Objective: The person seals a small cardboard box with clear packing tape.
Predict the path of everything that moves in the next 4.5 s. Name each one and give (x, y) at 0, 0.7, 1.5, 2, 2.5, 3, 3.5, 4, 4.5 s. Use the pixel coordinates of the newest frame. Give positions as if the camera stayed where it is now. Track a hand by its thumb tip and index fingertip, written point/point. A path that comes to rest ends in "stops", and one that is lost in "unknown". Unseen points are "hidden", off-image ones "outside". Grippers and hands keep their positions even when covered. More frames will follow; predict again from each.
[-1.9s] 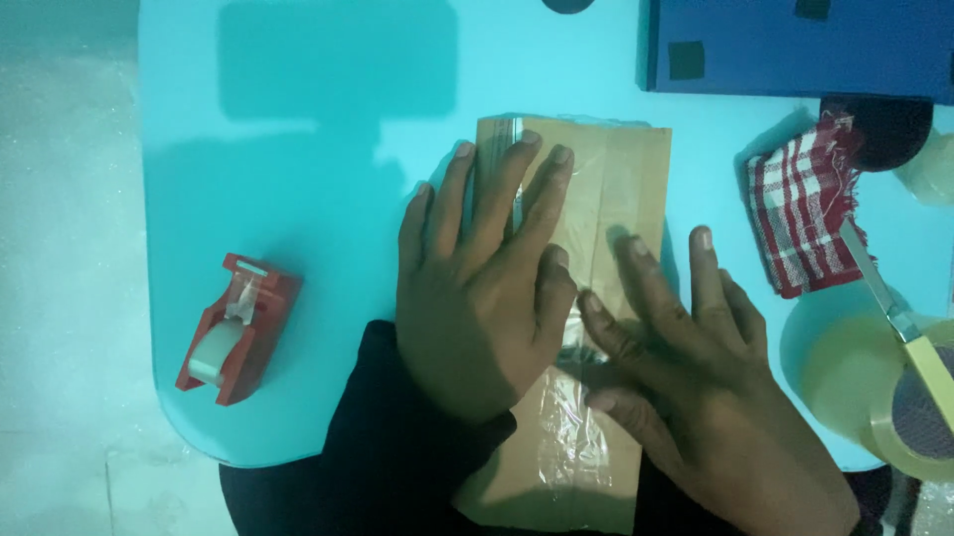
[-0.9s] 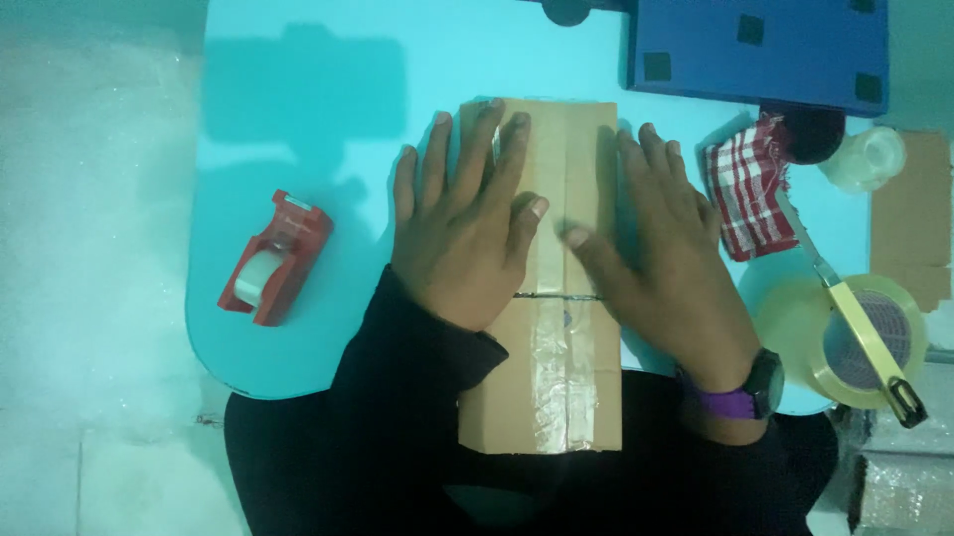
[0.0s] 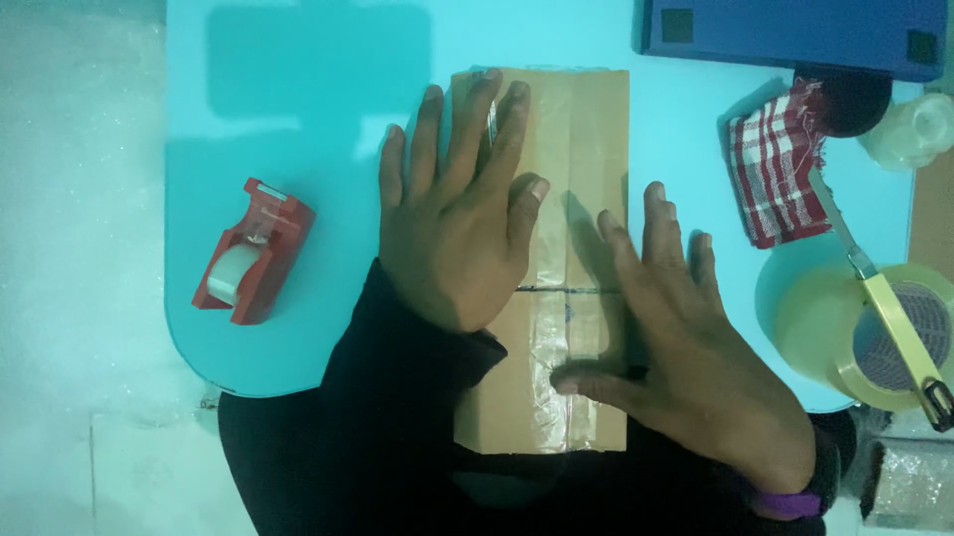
flat brown cardboard box: (541, 264) (541, 261) (542, 260) (547, 264) (551, 284) (571, 307) (572, 356) (550, 465) (575, 296)
left hand: (546, 181)/(518, 98) (544, 181)/(519, 99) (544, 179)/(517, 98) (559, 191)/(549, 104) (572, 253)/(575, 175) (624, 466)/(559, 373) (524, 465)/(540, 453) outside/(291, 465) (342, 254)/(331, 181)
right hand: (563, 388)/(612, 213) (572, 371)/(608, 232) (567, 373)/(601, 234) (594, 301)/(624, 199) (608, 311)/(604, 223) (620, 316)/(616, 227) (704, 344)/(691, 221) (896, 429)/(772, 217) (764, 284)/(771, 216)

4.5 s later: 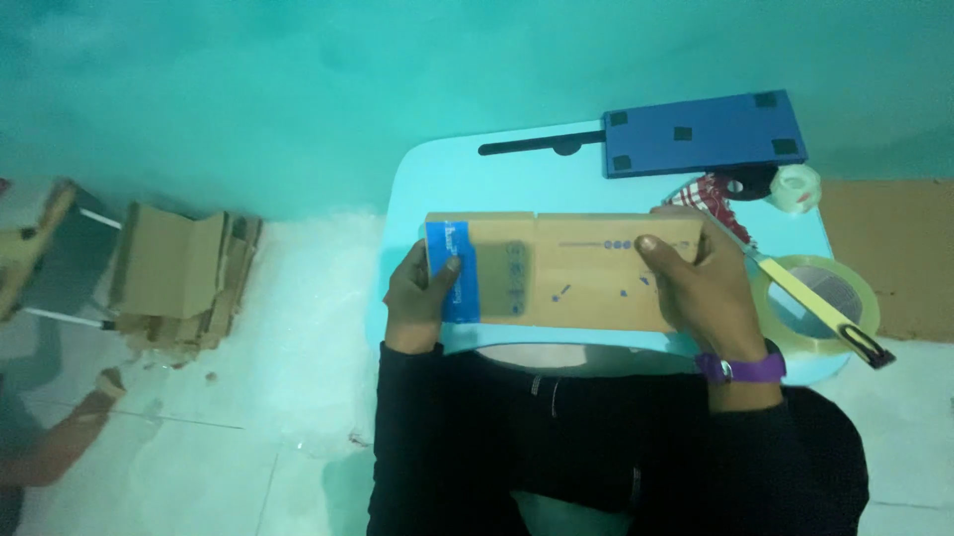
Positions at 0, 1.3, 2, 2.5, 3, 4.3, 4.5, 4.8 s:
flat brown cardboard box: (563, 271) (551, 275) (557, 272) (563, 272) (562, 270) (568, 306) stops
left hand: (451, 256)/(450, 232) (551, 307)/(544, 287) (628, 309)/(619, 284) (667, 329)/(656, 330) (542, 265)/(528, 226) (557, 290)/(558, 249) stops
right hand: (645, 240)/(653, 216) (638, 260)/(628, 225) (666, 232)/(640, 217) (699, 221)/(657, 208) (692, 215)/(672, 200) (602, 267)/(576, 252) (604, 276)/(572, 260) (616, 288)/(577, 275)

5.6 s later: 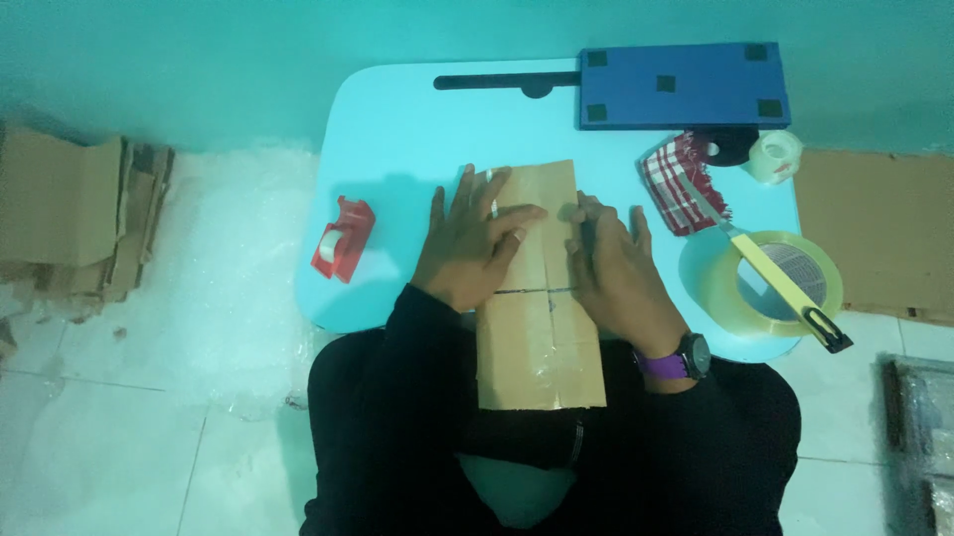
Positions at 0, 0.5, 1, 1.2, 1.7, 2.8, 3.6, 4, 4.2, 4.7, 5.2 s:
flat brown cardboard box: (537, 283) (537, 283) (538, 281) (534, 276) (533, 277) (533, 276) (544, 282) (535, 291) (523, 300) (534, 391) (552, 488)
left hand: (522, 231)/(541, 212) (516, 190)/(535, 169) (523, 201)/(544, 184) (517, 206)/(537, 186) (523, 205)/(529, 171) (527, 213)/(531, 173) (509, 369)/(491, 325) (514, 371)/(509, 331) (522, 397)/(505, 353) outside/(511, 433) outside/(513, 520)
right hand: (575, 251)/(576, 219) (571, 250)/(575, 216) (578, 256)/(579, 216) (576, 248)/(578, 218) (570, 242)/(579, 213) (565, 250)/(568, 213) (574, 256)/(572, 218) (579, 267)/(579, 219) (616, 344)/(652, 290) (551, 528)/(560, 438) outside/(566, 521)

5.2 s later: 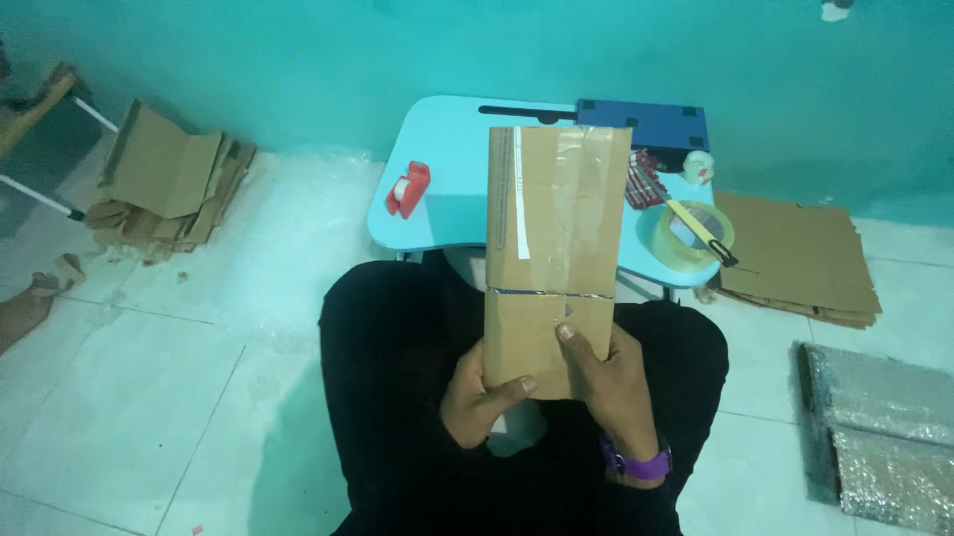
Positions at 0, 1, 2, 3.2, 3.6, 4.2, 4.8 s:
flat brown cardboard box: (553, 268) (556, 234) (514, 169) (531, 185) (530, 187) (539, 196) (540, 200)
left hand: (536, 378)/(523, 321) (548, 269)/(505, 198) (502, 177)/(493, 150) (493, 202)/(506, 201) (494, 211)/(508, 200) (498, 221)/(511, 215) (501, 227)/(515, 217)
right hand: (563, 326)/(558, 309) (572, 254)/(564, 243) (515, 189)/(517, 188) (579, 148)/(615, 119) (584, 154)/(591, 133) (595, 150)/(598, 153) (606, 159)/(607, 164)

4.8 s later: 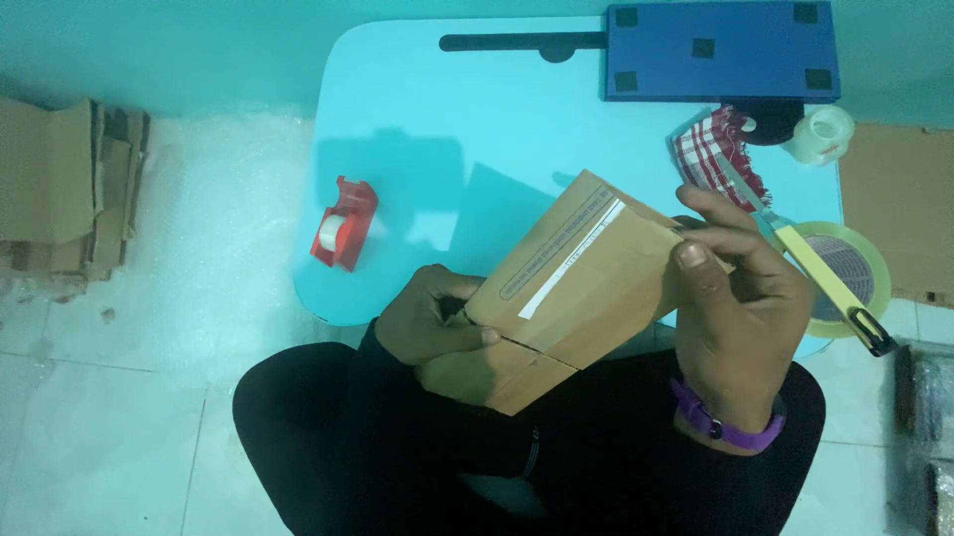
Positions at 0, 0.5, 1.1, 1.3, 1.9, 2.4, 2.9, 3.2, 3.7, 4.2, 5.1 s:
right hand: (688, 245)/(685, 240) (693, 245)/(684, 254) (711, 256)/(722, 214) (689, 244)/(696, 252) (704, 245)/(691, 253) (692, 246)/(682, 250) (694, 251)/(683, 254) (699, 248)/(685, 253) (691, 260)/(679, 260) (689, 263)/(681, 267) (683, 244)/(688, 241)

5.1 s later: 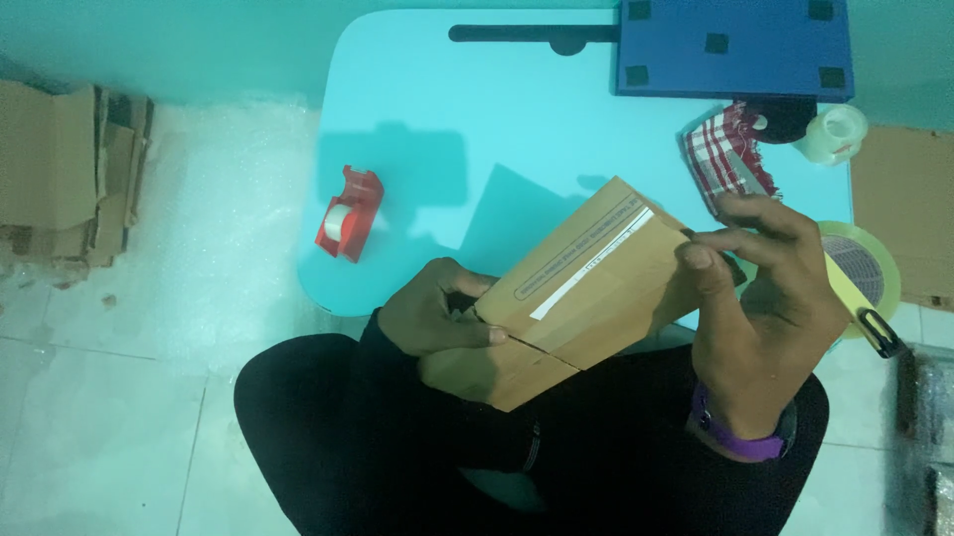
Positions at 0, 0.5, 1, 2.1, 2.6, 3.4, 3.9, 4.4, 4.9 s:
flat brown cardboard box: (574, 301) (568, 296) (573, 304) (524, 214) (531, 228) (623, 186) (610, 222) (533, 180) (528, 205)
left hand: (500, 338)/(515, 316) (502, 343)/(517, 321) (502, 343)/(515, 321) (470, 226)/(465, 170) (457, 251)/(452, 178) (466, 248)/(466, 216) (452, 242)/(448, 194) (437, 243)/(420, 179) (407, 230)/(375, 161)
right hand: (695, 238)/(699, 235) (694, 239)/(692, 220) (700, 251)/(690, 253) (565, 269)/(572, 201) (570, 265)/(580, 211) (611, 248)/(599, 203) (667, 233)/(612, 181) (699, 206)/(614, 181) (646, 218)/(662, 215)

